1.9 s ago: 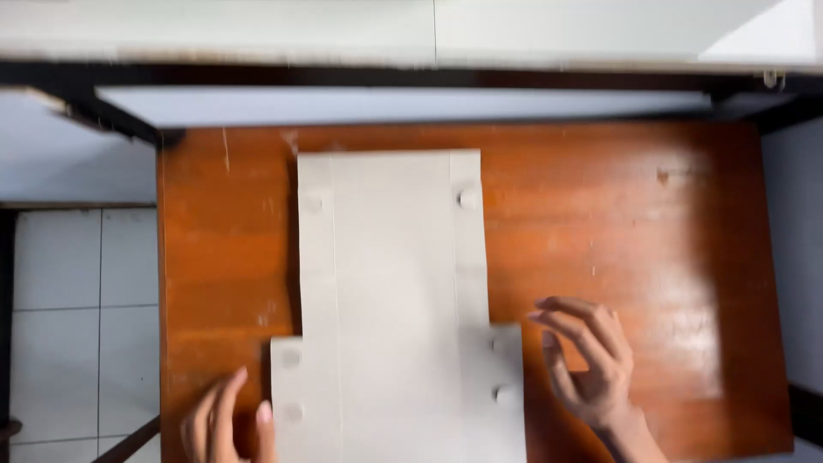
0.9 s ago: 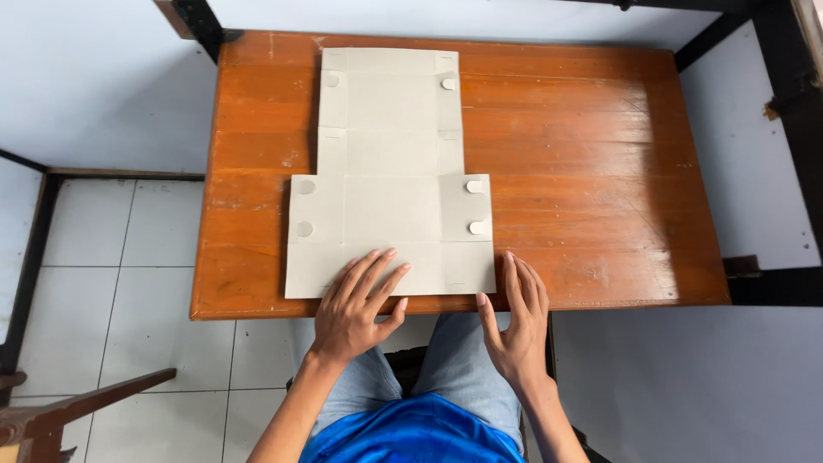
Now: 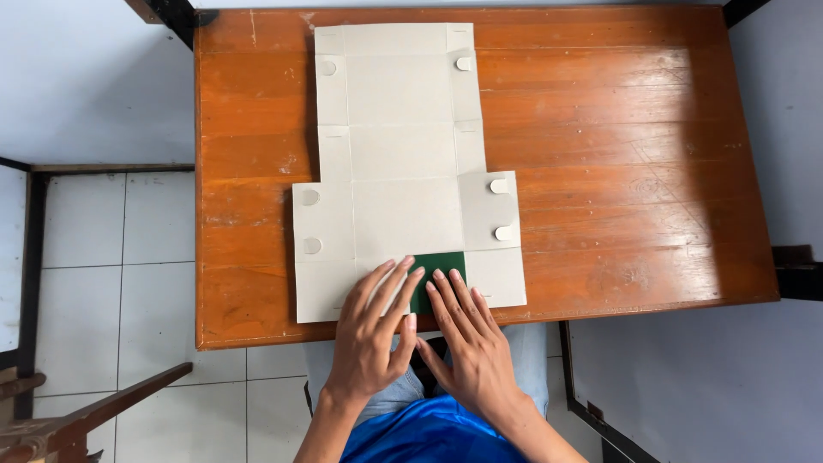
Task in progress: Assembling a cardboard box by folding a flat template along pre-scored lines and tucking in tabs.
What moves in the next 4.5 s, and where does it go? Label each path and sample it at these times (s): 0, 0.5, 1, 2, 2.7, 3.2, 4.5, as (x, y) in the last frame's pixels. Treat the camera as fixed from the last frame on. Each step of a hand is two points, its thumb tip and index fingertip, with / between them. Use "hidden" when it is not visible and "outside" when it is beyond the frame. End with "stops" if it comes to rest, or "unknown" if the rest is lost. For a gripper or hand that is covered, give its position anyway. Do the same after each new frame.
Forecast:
left hand: (412, 315)/(422, 272) (428, 292)/(434, 272) (427, 292)/(433, 274) (313, 328)/(289, 294) (386, 343)/(377, 291) (381, 346)/(371, 303) (379, 226)/(394, 214)
right hand: (415, 337)/(428, 285) (443, 306)/(461, 248) (436, 356)/(463, 292) (340, 373)/(353, 306) (385, 370)/(398, 313) (395, 366)/(402, 315) (538, 250)/(545, 220)

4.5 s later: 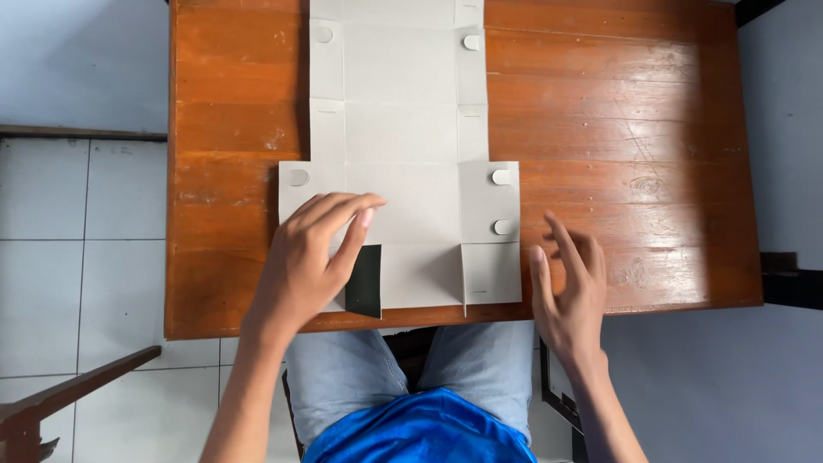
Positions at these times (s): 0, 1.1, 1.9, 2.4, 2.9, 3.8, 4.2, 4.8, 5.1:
left hand: (374, 216)/(390, 202) (425, 211)/(431, 179) (427, 194)/(434, 135) (427, 199)/(438, 168) (428, 199)/(438, 170) (399, 185)/(408, 135) (284, 257)/(275, 223) (303, 263)/(313, 220) (337, 231)/(359, 202)
right hand: (539, 248)/(548, 216) (488, 232)/(523, 190) (468, 220)/(442, 206) (484, 228)/(457, 199) (502, 248)/(461, 229) (535, 259)/(513, 230) (402, 314)/(371, 258) (385, 288)/(364, 254) (387, 292)/(363, 267)

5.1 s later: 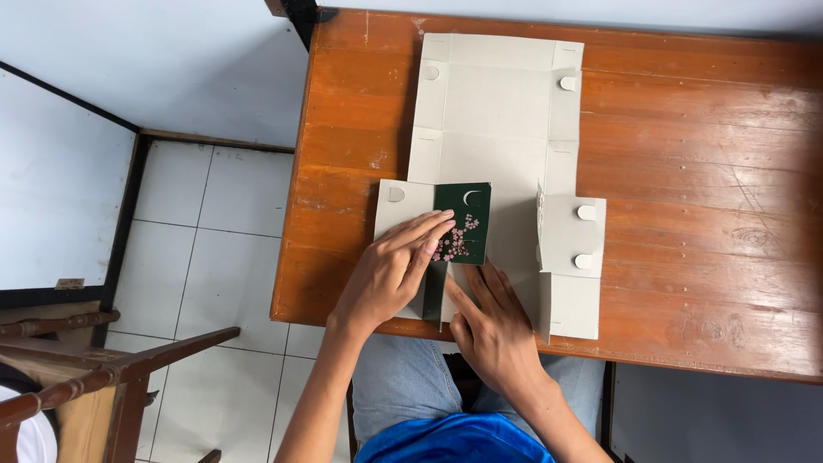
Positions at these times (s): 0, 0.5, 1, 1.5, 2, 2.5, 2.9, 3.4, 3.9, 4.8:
cardboard box template, grey inside with green floral outside: (490, 185) (489, 182) (489, 181) (490, 181) (493, 179) (491, 178) (493, 179) (492, 180) (495, 171) (498, 163)
left hand: (435, 244)/(454, 220) (444, 230)/(449, 194) (438, 250)/(447, 194) (447, 228)/(447, 174) (429, 211)/(456, 192) (388, 213)/(411, 212) (403, 296)/(404, 246) (444, 300)/(428, 264) (437, 222)/(456, 198) (530, 253)/(525, 228)
right hand: (466, 306)/(447, 279) (464, 305)/(450, 282) (458, 326)/(449, 283) (570, 330)/(549, 304) (605, 257)/(576, 240) (596, 289)/(587, 241) (590, 322)/(579, 254) (550, 342)/(577, 255) (578, 273)/(583, 239) (580, 255)/(581, 230)

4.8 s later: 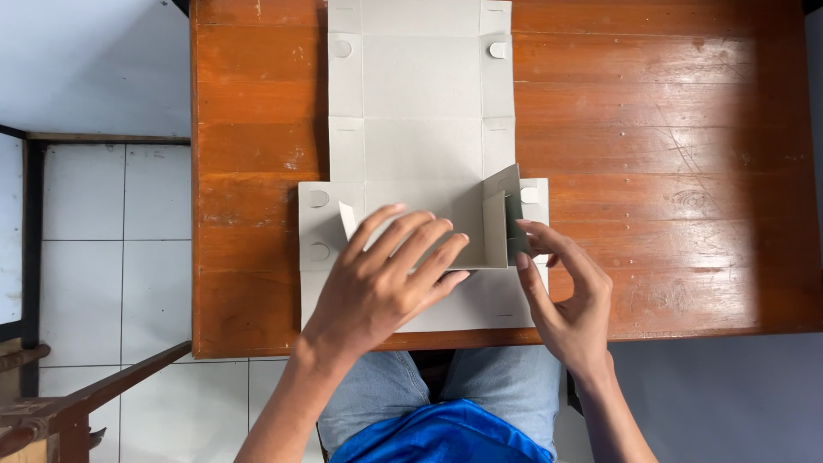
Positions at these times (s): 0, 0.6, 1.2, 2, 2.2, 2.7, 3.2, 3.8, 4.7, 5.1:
cardboard box template, grey inside with green floral outside: (423, 159) (432, 160) (442, 157) (448, 157) (451, 155) (451, 156) (439, 157) (432, 159) (457, 153) (457, 155)
left hand: (467, 263)/(456, 238) (502, 268)/(512, 234) (502, 264)/(518, 229) (503, 261)/(518, 229) (506, 262)/(518, 230) (501, 259)/(526, 230) (499, 259)/(524, 231) (491, 247)/(507, 221) (513, 245)/(495, 248) (525, 246)/(500, 254)
right hand: (521, 256)/(520, 228) (536, 247)/(535, 256) (520, 246)/(519, 268) (517, 245)/(528, 269) (516, 244)/(527, 268) (516, 244)/(526, 268) (517, 241)/(525, 268) (516, 244)/(527, 270) (517, 245)/(524, 267) (516, 247)/(519, 267)

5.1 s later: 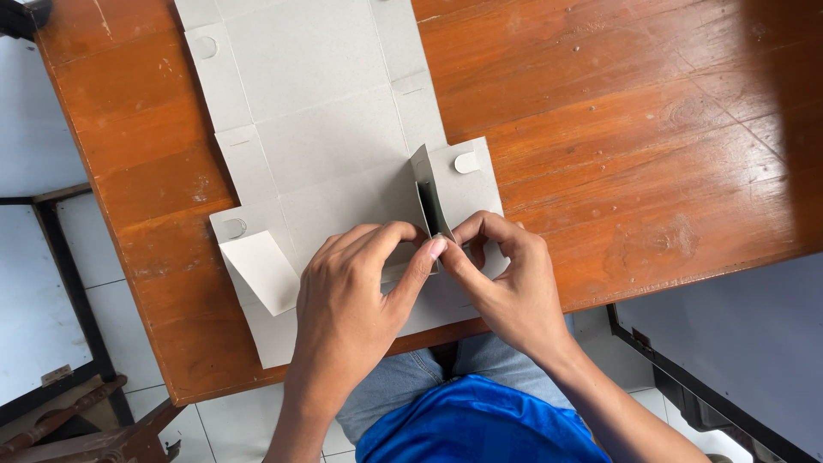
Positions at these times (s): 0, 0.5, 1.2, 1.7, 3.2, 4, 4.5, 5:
cardboard box template, grey inside with green floral outside: (337, 152) (331, 156) (319, 166) (266, 200) (237, 210) (227, 209) (238, 205) (236, 205)
left hand: (439, 246)/(421, 256) (432, 246)/(412, 246) (427, 243)/(414, 262) (181, 346)/(182, 318) (204, 314)/(219, 317) (196, 315)/(225, 325) (212, 306)/(228, 330) (220, 309)/(231, 336)
right hand: (442, 241)/(452, 262) (429, 313)/(436, 258) (445, 299)/(434, 257) (392, 354)/(392, 321) (262, 322)/(229, 291) (270, 317)/(232, 293) (283, 311)/(258, 289) (280, 312)/(261, 304)

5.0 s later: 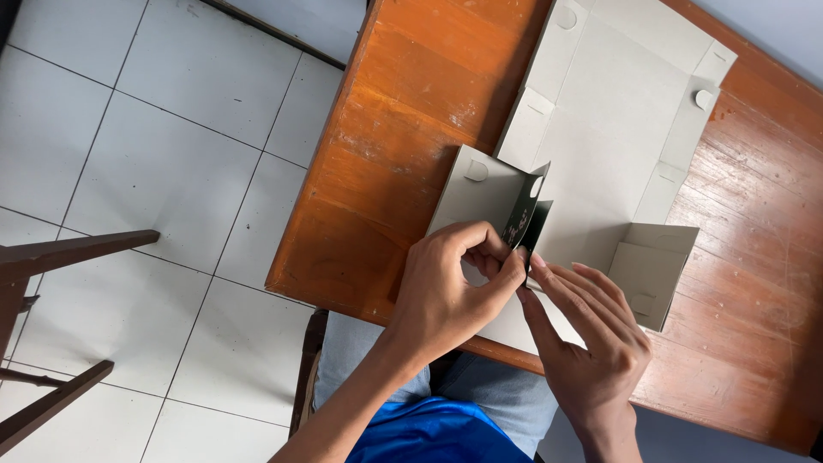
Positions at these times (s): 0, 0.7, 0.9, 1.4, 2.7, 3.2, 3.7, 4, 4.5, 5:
cardboard box template, grey inside with green floral outside: (590, 180) (594, 178) (597, 179) (600, 181) (642, 200) (650, 207) (607, 180) (606, 176) (618, 174) (611, 177)
left hand: (522, 255)/(503, 282) (539, 289)/(523, 258) (540, 292)/(523, 265) (556, 279)/(532, 268) (547, 254)/(517, 288) (554, 261)/(518, 293) (609, 151)/(616, 139) (614, 167)/(639, 133) (694, 152)/(647, 139) (669, 248)/(612, 184)
right hand: (525, 283)/(532, 269) (554, 273)/(548, 249) (541, 269)/(536, 268) (545, 264)/(544, 266) (647, 304)/(690, 349) (662, 305)/(689, 354) (677, 223)/(687, 203) (677, 234)/(707, 204) (705, 228)/(688, 182) (696, 236)/(683, 179)

